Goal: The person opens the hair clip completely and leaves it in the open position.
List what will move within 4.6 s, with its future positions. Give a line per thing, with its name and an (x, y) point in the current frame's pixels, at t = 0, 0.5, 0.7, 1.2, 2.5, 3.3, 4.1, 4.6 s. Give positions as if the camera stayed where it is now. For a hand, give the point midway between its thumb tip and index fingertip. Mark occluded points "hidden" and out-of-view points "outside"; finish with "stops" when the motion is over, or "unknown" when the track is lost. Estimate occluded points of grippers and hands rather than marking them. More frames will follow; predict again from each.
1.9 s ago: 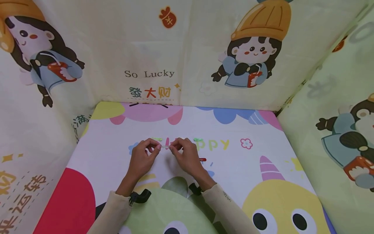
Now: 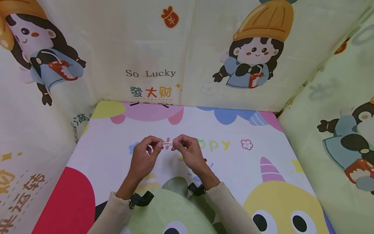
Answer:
white snap hair clip: (168, 144) (166, 144) (165, 144) (164, 147) (160, 153) (158, 157) stops
left hand: (162, 144) (161, 146) (161, 146) (161, 148) (155, 156) (154, 159) stops
right hand: (171, 145) (169, 144) (168, 145) (166, 146) (161, 156) (160, 159) stops

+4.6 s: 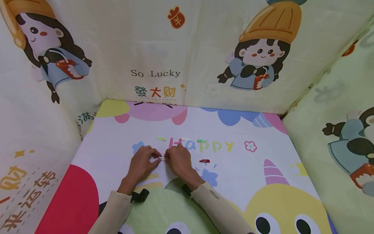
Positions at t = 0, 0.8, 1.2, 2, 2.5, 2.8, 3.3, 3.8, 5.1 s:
left hand: (159, 160) (156, 159) (154, 153) (153, 144) (155, 139) (155, 138) (155, 138) (156, 141) (161, 143)
right hand: (164, 160) (166, 156) (166, 150) (165, 142) (163, 141) (163, 140) (164, 141) (164, 141) (168, 142)

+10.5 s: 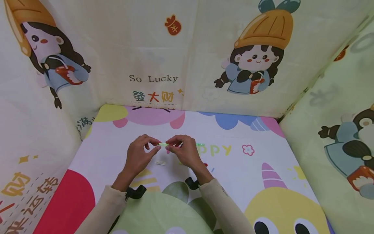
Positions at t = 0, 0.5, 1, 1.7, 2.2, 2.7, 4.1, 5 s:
right hand: (165, 146) (165, 145) (164, 145) (164, 146) (165, 150) (165, 150) (169, 148) (178, 145)

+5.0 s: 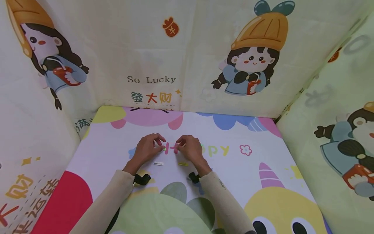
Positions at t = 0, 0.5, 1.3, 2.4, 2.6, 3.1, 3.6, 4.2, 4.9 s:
left hand: (164, 145) (171, 144) (175, 144) (179, 146) (179, 146) (179, 147) (180, 145) (179, 142) (179, 142)
right hand: (176, 145) (182, 145) (188, 145) (187, 145) (187, 145) (188, 146) (188, 145) (186, 143) (185, 144)

